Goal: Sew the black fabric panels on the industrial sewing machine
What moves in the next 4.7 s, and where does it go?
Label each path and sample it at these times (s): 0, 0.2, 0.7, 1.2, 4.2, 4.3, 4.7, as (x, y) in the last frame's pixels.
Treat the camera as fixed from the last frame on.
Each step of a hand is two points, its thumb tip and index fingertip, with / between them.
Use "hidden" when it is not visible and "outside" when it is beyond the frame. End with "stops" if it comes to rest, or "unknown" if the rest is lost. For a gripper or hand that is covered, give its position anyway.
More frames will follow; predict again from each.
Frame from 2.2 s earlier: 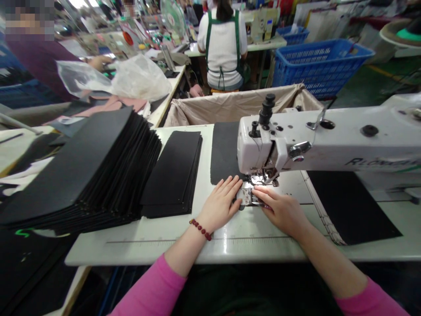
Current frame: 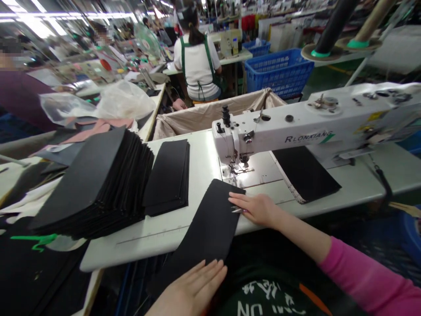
black fabric panel: (203, 235) (199, 223) (215, 226) (213, 222) (86, 169) stops
black fabric panel: (306, 171) (306, 171) (306, 171) (306, 171) (303, 168) (289, 180) (243, 227)
metal thread snips: (239, 210) (256, 221) (303, 219) (285, 228) (318, 203) (298, 231) (267, 207)
left hand: (194, 294)/(226, 269) (174, 284)/(201, 255) (273, 231)/(281, 225) (270, 216)/(267, 219) unknown
right hand: (245, 210)/(231, 198) (261, 223)/(247, 210) (296, 219)/(292, 217) (285, 232)/(290, 236) (319, 208)/(306, 198) (300, 230)/(284, 219) (243, 226)/(236, 221)

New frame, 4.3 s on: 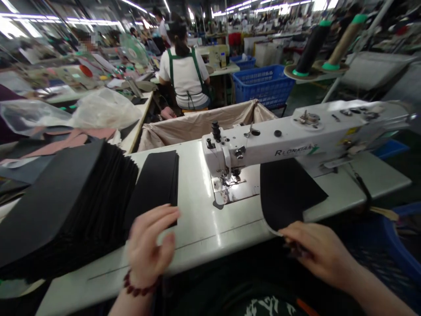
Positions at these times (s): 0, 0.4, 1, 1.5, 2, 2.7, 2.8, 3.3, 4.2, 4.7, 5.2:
black fabric panel: (282, 195) (237, 248) (218, 242) (219, 237) (220, 236) (219, 230) (216, 224) (212, 208) (205, 183) (202, 174) (199, 165)
metal thread snips: (294, 248) (262, 223) (233, 200) stops
left hand: (195, 229)/(200, 216) (249, 236)/(252, 216) (223, 215)/(225, 198) (226, 215)/(226, 196) (226, 215)/(227, 197) (224, 212)/(226, 196) (223, 211)/(226, 196) (222, 210)/(225, 196) (219, 208)/(224, 196) (219, 207)/(223, 196) (220, 203)/(219, 188)
right hand: (296, 248)/(279, 236) (238, 248)/(230, 242) (237, 201)/(228, 190) stops

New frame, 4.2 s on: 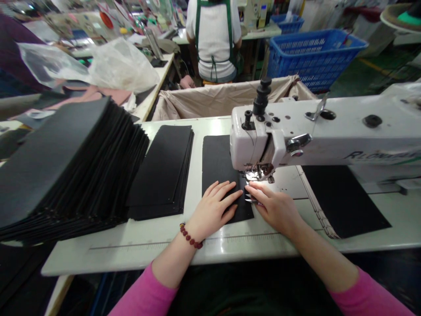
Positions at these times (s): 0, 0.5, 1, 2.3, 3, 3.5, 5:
black fabric panel: (222, 172) (220, 160) (219, 148) (218, 147) (217, 148) (212, 244) (221, 248)
metal thread snips: (252, 199) (252, 200) (254, 201) (253, 200) (254, 200) (249, 220) (312, 262)
left hand: (235, 206)/(243, 193) (235, 204)/(242, 192) (236, 200)/(239, 181) (238, 193)/(239, 178) (239, 194)/(235, 174) outside (290, 271)/(290, 277)
right hand: (257, 201)/(247, 188) (258, 201)/(247, 188) (259, 202)/(247, 188) (259, 201)/(248, 187) (261, 202)/(250, 188) (257, 223)/(242, 208) (308, 261)/(310, 268)

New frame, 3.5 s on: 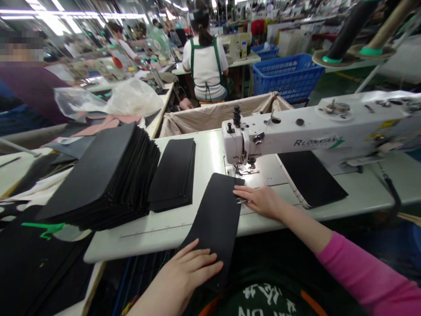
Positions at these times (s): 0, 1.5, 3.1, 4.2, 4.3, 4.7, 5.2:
black fabric panel: (216, 224) (220, 222) hidden (93, 164) stops
black fabric panel: (312, 177) (312, 177) (312, 177) (256, 228) (243, 238) (227, 237) (232, 225)
metal thread snips: (242, 201) (291, 225) (318, 208) (241, 275) (255, 232) (241, 188) (244, 189)
left hand: (197, 275)/(226, 265) (270, 225)/(271, 230) unknown
right hand: (248, 203)/(236, 193) (287, 224)/(290, 230) (309, 209)/(305, 195) (242, 271)/(234, 265) (246, 236)/(238, 230) (246, 188)/(238, 178) (246, 189)/(239, 178)

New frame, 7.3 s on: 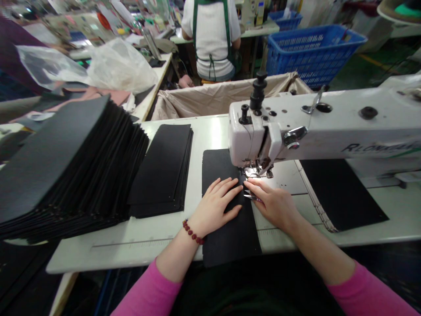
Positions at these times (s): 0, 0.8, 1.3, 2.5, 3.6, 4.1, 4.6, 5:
black fabric panel: (228, 197) (222, 168) (219, 157) (217, 145) (216, 143) (213, 228) (221, 235) (215, 241)
metal thread snips: (251, 196) (251, 196) (251, 196) (253, 197) (253, 196) (249, 208) (289, 272) (328, 268)
left hand: (239, 206)/(244, 189) (237, 204)/(243, 189) (236, 202)/(241, 188) (236, 195)/(238, 176) (235, 193)/(231, 171) (219, 282)/(244, 254) (211, 299)/(226, 254) (283, 243)/(281, 245)
right hand: (256, 197)/(246, 183) (256, 197)/(246, 183) (256, 198)/(246, 184) (258, 198)/(246, 184) (257, 198)/(247, 184) (256, 209)/(242, 194) (293, 274)/(276, 252) (320, 267)/(318, 263)

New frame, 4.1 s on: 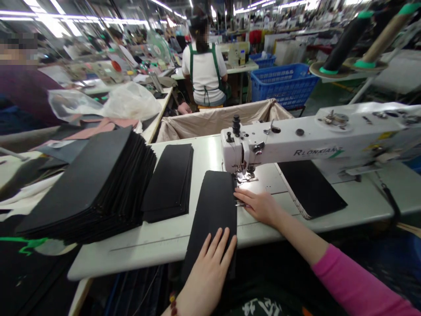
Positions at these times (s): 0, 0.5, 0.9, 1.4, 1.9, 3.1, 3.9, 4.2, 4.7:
black fabric panel: (214, 221) (219, 224) (216, 230) (218, 227) (221, 225) (17, 123) (90, 172) stops
black fabric panel: (310, 186) (310, 186) (310, 186) (310, 186) (310, 186) (310, 186) (299, 192) (260, 246) (226, 245)
metal thread snips: (241, 205) (273, 249) (303, 243) (280, 233) (283, 232) (319, 213) (314, 241) (250, 290) (245, 195)
left hand: (220, 266)/(239, 239) (215, 275)/(225, 239) (269, 229)/(268, 231) (268, 230)/(269, 235) (210, 269)/(218, 240) (43, 192)/(44, 176) (223, 211)/(232, 200) (269, 236)/(275, 212) (233, 221)/(233, 200)
right hand: (247, 205)/(235, 194) (277, 250)/(263, 235) (297, 242)/(296, 241) (281, 237)/(283, 242) (277, 237)/(275, 222) (315, 214)/(306, 198) (317, 243)/(299, 229) (247, 286)/(238, 278) (248, 197)/(241, 186)

